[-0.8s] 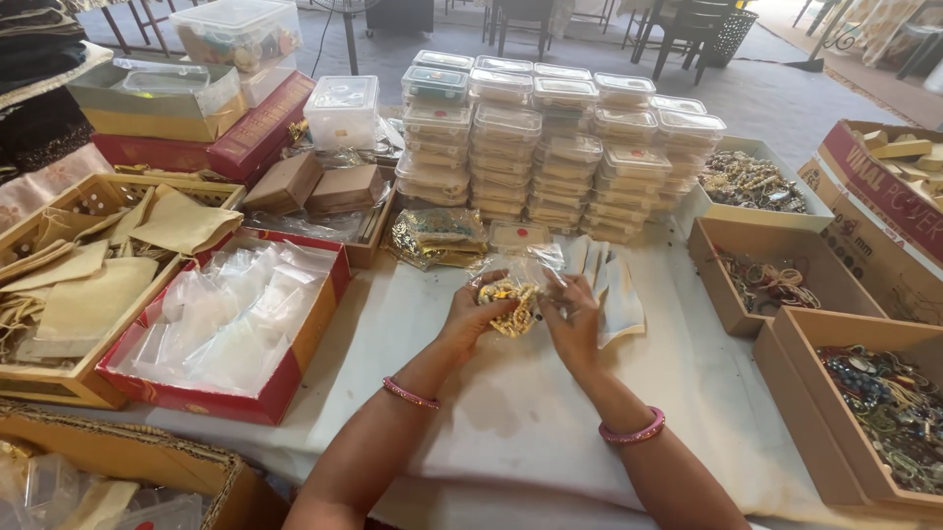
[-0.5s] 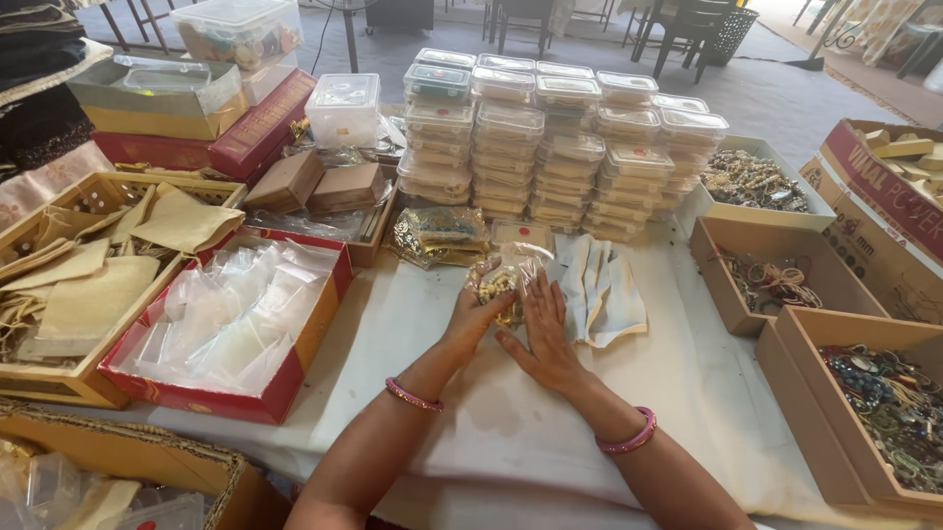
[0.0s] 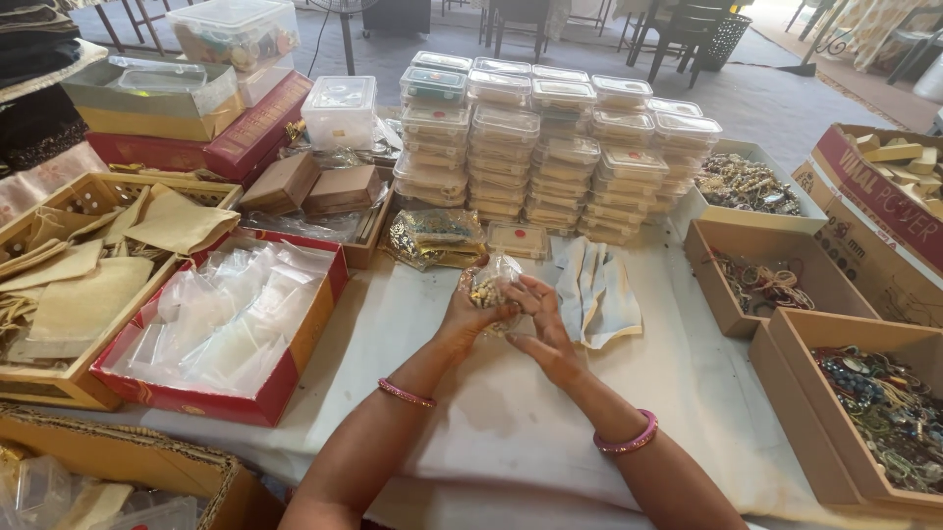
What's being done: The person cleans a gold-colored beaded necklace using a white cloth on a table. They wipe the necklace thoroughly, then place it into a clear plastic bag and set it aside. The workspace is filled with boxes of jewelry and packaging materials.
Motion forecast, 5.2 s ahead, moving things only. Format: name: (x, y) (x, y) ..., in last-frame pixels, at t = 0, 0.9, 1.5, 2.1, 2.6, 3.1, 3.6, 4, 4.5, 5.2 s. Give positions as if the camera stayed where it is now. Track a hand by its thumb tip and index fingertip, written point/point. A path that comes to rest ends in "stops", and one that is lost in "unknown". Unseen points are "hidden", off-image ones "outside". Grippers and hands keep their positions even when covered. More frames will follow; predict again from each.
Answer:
gold beaded necklace in clear plastic bag: (489, 291) (522, 310) (496, 318) (496, 319) (493, 315) (494, 314) (500, 313) (543, 286) (517, 305) (519, 320)
beige fabric drawstring pouch: (87, 300) (87, 300) (87, 300) (87, 300) (87, 300) (98, 293) (316, 301) (461, 307) stops
left hand: (515, 309)/(489, 258) (522, 316)/(524, 291) (499, 301)/(497, 283) (495, 298)/(500, 292) (412, 241)/(416, 230) (77, 319)/(80, 347) (285, 201)/(290, 204) (531, 319)/(517, 292) (516, 344)/(502, 326) (499, 306)/(495, 307)
right hand: (507, 342)/(506, 285) (532, 301)/(534, 282) (498, 348)/(497, 292) (497, 341)/(490, 293) (500, 335)/(491, 302) (501, 333)/(494, 301) (507, 329)/(501, 298) (543, 297)/(547, 270) (531, 319)/(522, 289) (532, 339)/(519, 314)

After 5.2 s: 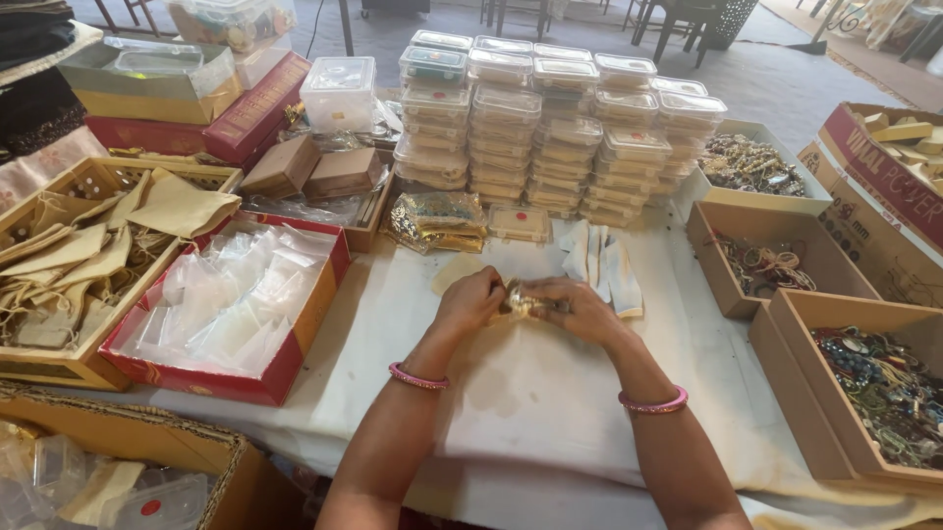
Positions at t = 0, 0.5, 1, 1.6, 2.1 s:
gold beaded necklace in clear plastic bag: (520, 300) (509, 307) (507, 311) (503, 307) (514, 299)
beige fabric drawstring pouch: (463, 280) (446, 288) (447, 292) (444, 287) (446, 277)
right hand: (534, 319)/(520, 294) (506, 320)/(508, 303) (509, 326)/(507, 312) (503, 325)/(502, 311) (511, 319)/(500, 287)

